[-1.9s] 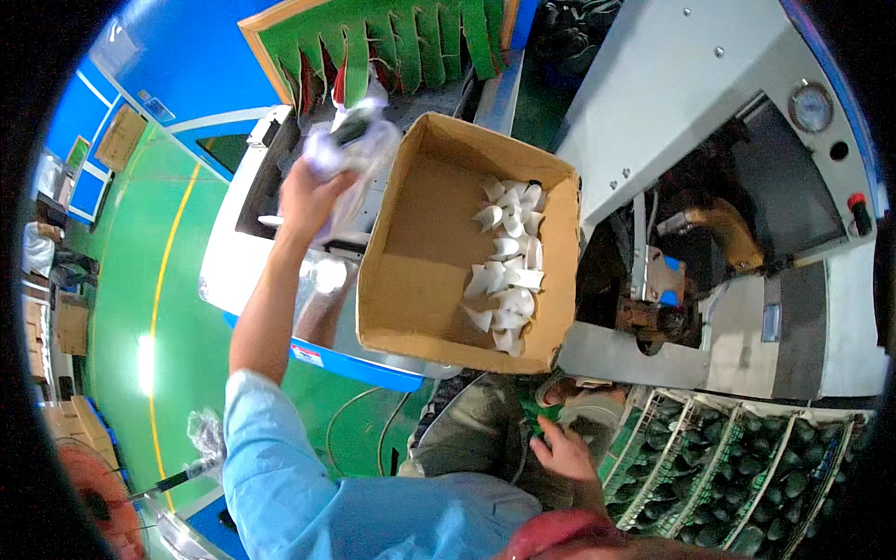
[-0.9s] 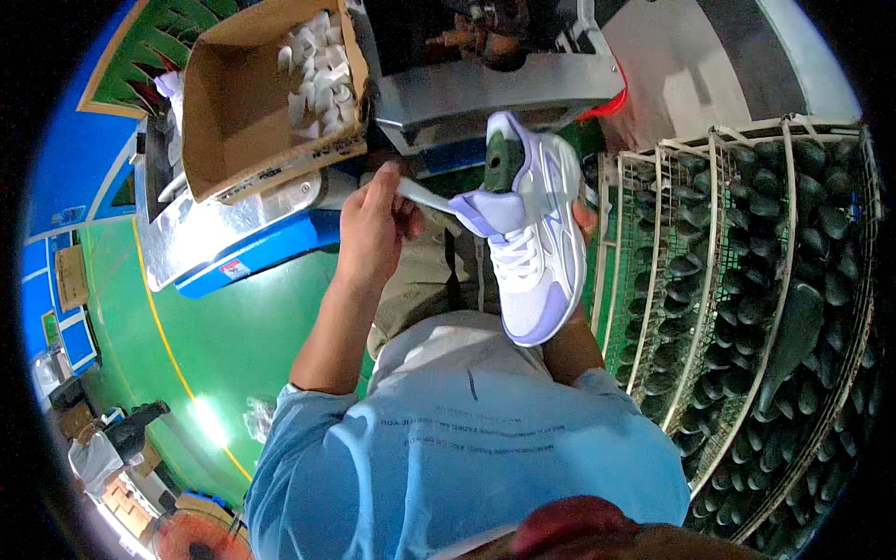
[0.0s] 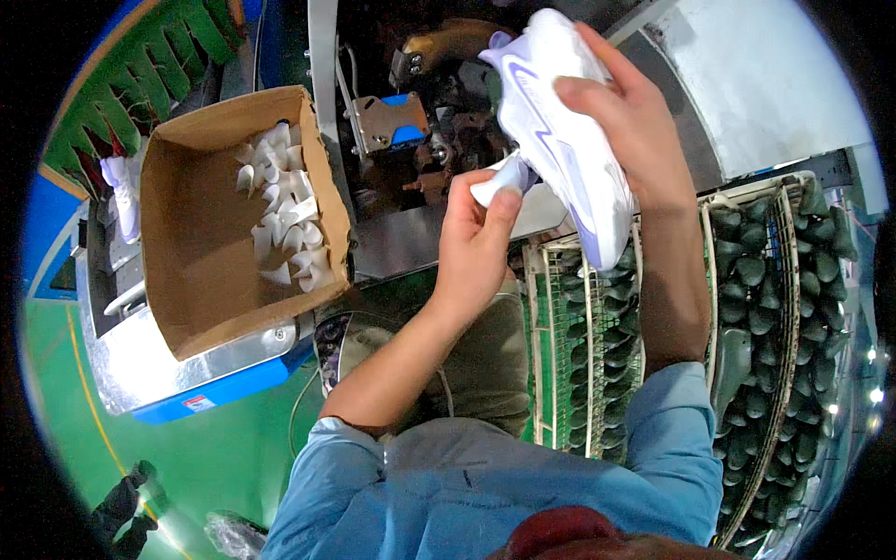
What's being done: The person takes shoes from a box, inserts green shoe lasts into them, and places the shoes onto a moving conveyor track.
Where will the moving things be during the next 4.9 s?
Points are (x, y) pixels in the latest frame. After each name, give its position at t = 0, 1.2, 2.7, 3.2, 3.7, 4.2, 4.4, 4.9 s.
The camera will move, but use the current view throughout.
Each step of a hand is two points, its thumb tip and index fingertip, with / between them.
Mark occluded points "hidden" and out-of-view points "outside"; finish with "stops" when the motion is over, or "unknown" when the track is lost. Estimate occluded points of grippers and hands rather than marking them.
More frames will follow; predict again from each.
white and lavender sneaker: (567, 133) (604, 270) (496, 318) (80, 329) (113, 371) stops
white and lavender sneaker: (123, 193) (123, 193) (123, 193) (123, 193) (123, 193) (106, 229) (134, 314) (485, 391)
left hand: (512, 192)/(504, 180) (502, 318)/(511, 272) (477, 369)/(470, 357) (106, 440)/(106, 414) (123, 240)/(107, 249) (92, 235)/(112, 238) (167, 419)/(145, 371) (459, 439)/(439, 391)
right hand: (561, 89)/(570, 43) (581, 303)/(648, 261) (572, 336)/(563, 328) (540, 272)/(535, 267) (493, 205)/(499, 223) (480, 197)/(485, 201) (405, 304)/(428, 216) (491, 346)/(452, 356)

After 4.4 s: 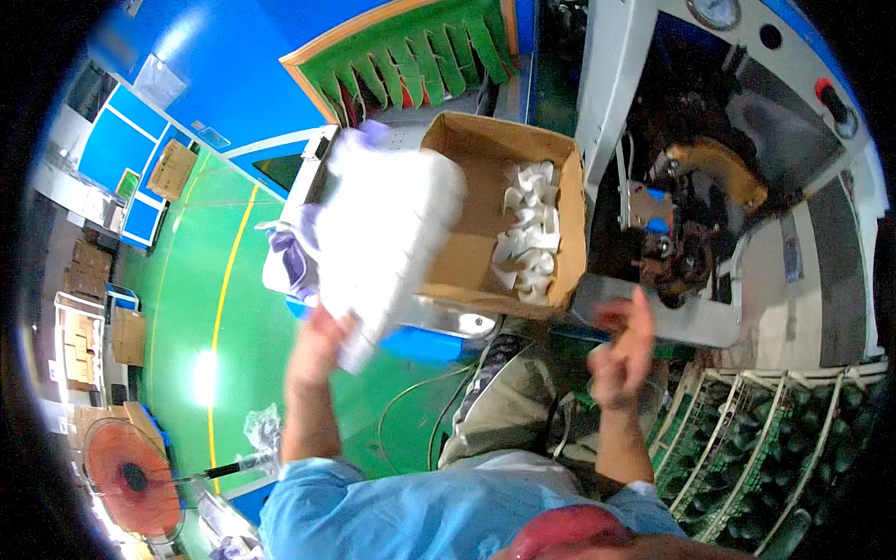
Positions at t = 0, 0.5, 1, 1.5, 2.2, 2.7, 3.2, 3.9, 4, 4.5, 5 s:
white and lavender sneaker: (381, 238) (597, 456) (593, 455) (747, 310) (742, 263) (703, 357) (726, 362) (742, 246) (745, 253) (739, 246) (628, 426)
green shoe last: hidden (562, 414) hidden hidden hidden (672, 312) (708, 318) hidden hidden hidden (757, 307)
left hand: (352, 319)/(351, 279) (551, 479)/(561, 437) (556, 423)/(556, 415) (673, 352)/(678, 319) (677, 297)/(680, 297) (614, 354)/(599, 315) (669, 388)/(675, 365) (682, 287)/(697, 299) (674, 323)/(685, 339) (662, 372)/(664, 389) (611, 392)/(618, 392)
right hand: (591, 348)/(635, 293) (624, 420)/(590, 413) (601, 471)/(623, 404) (769, 299)/(792, 249) (735, 219)/(755, 170) (730, 347)/(718, 296) (733, 366)/(744, 320) (727, 209)/(742, 149) (730, 211)/(743, 153) (742, 262)/(796, 210) (721, 386)/(744, 319)

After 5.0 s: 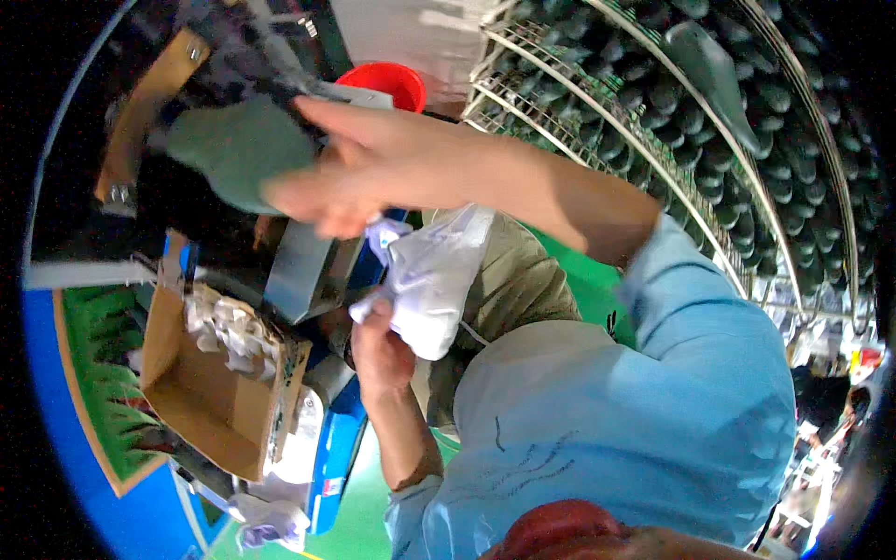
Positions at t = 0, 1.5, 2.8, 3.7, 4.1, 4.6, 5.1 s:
white and lavender sneaker: (431, 277) (204, 503) hidden hidden hidden hidden hidden
white and lavender sneaker: (161, 394) (161, 394) (161, 394) (179, 419) (297, 417) (377, 263) (417, 267)
green shoe last: hidden hidden hidden (171, 409) (207, 389) (278, 350) (387, 293)
left hand: (377, 299)/(396, 275) (259, 556)/(240, 533) outside (202, 429)/(186, 439) (349, 451)/(291, 412) (379, 297)/(374, 299) (356, 298)/(382, 285)
right hand: (306, 232)/(293, 140) (554, 174)/(541, 178) (343, 177)/(337, 177) (330, 174)/(352, 169) (375, 425)/(263, 328) (414, 302)/(382, 187) (435, 242)/(375, 224)

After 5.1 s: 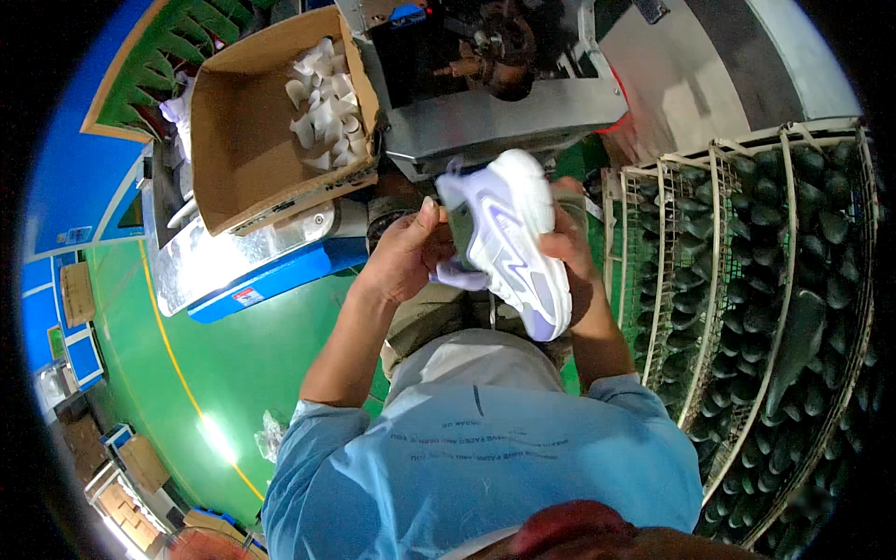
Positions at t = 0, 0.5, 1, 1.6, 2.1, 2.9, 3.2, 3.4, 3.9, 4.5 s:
white and lavender sneaker: (515, 241) (607, 103) (563, 4) outside (569, 225) (532, 245) (534, 242) (546, 237) (91, 236) (170, 274)
green shoe last: (459, 227) (541, 62) hidden hidden (542, 28) (607, 251) (624, 323) hidden hidden hidden
left hand: (436, 204)/(460, 217) (493, 163)/(492, 120) (532, 62)/(536, 53) (294, 108)/(255, 108) (492, 172)/(555, 181) (507, 295)/(508, 277) (508, 290)/(508, 276) (525, 286)/(520, 271) (160, 289)/(159, 261) (183, 184)/(164, 191)
right hand: (550, 242)/(514, 173) (636, 115)/(637, 38) outside outside (582, 277)/(618, 179) (627, 282)/(609, 273) (630, 329)/(627, 315) (642, 315)/(641, 306) (604, 245)/(600, 239) (541, 91)/(552, 113)

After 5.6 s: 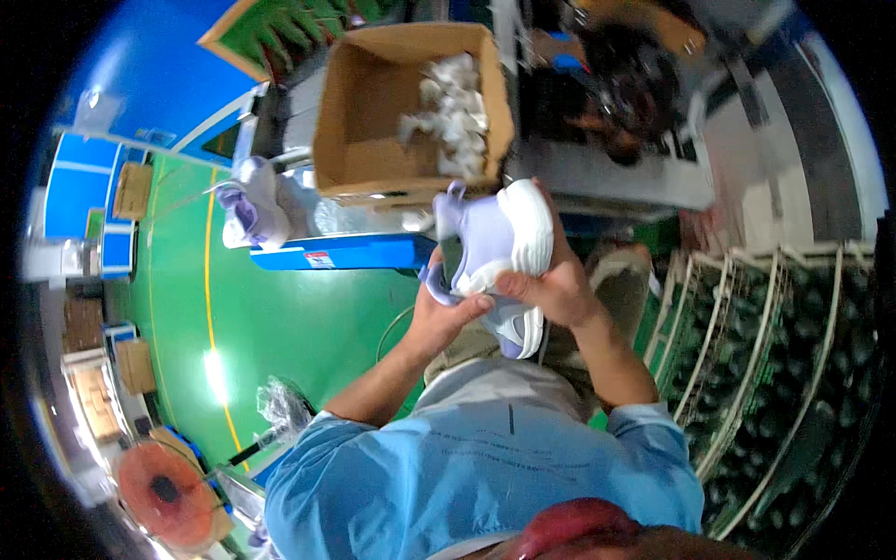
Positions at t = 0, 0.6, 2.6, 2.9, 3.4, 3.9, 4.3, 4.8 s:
white and lavender sneaker: (252, 206) (252, 206) (252, 206) (252, 206) (252, 206) (252, 206) (252, 206) (239, 219)
white and lavender sneaker: (501, 259) (582, 356) (639, 130) (538, 271) (527, 302) (540, 295) (547, 286) (254, 141)
green shoe last: (451, 259) (553, 318) (663, 31) (663, 31) (686, 211) (635, 430) hidden hidden
left hand: (486, 300)/(471, 253) (528, 375)/(522, 377) (476, 151)/(492, 155) (538, 214)/(576, 244) (513, 340)/(520, 318) (552, 355)/(551, 338) (570, 353)/(578, 332) (245, 268)/(243, 233)
right hand: (498, 282)/(536, 189) (584, 345)/(576, 318) (634, 150)/(710, 117) (581, 321)/(616, 247) (660, 244)/(680, 189) (629, 434)/(634, 422) (652, 423)/(654, 415) (673, 350)/(668, 348)

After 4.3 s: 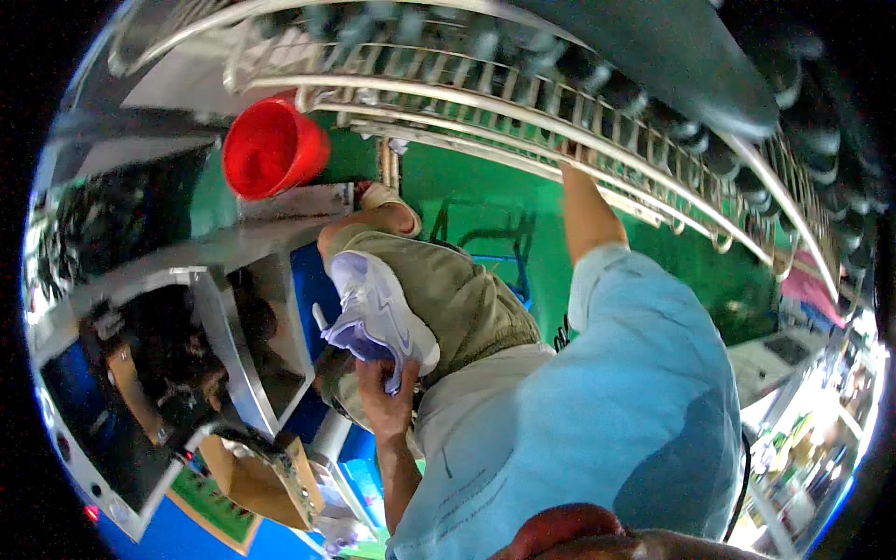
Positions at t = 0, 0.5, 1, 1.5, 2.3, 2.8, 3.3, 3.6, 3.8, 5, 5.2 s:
white and lavender sneaker: (340, 532) (344, 538) (348, 544) outside hidden hidden hidden hidden hidden hidden hidden
white and lavender sneaker: (381, 315) (279, 541) (354, 529) outside hidden hidden hidden hidden hidden hidden hidden
white and lavender sneaker: hidden hidden (241, 484) (241, 484) (241, 484) (260, 493) (292, 522) (269, 475) (273, 452) (296, 442) (321, 437)
green shoe last: hidden hidden hidden hidden hidden (246, 487) (251, 467) (259, 442) (267, 440) (320, 428) (344, 425)
left hand: (408, 369)/(388, 358) outside/(329, 557) (371, 536)/(378, 539) outside (243, 463)/(245, 470) (272, 488)/(271, 493) (348, 510)/(317, 476) (302, 444)/(298, 419) (304, 424)/(302, 425) (306, 440)/(309, 406) (317, 420)/(326, 396)
right hand: (585, 132)/(574, 130) (469, 130)/(466, 138) (298, 273)/(290, 247) (296, 371)/(279, 367) (222, 343)/(238, 327) (226, 344)/(238, 333) (330, 522)/(249, 470) (320, 482)/(234, 414) (329, 436)/(248, 373) (333, 424)/(278, 357) (337, 418)/(300, 353)

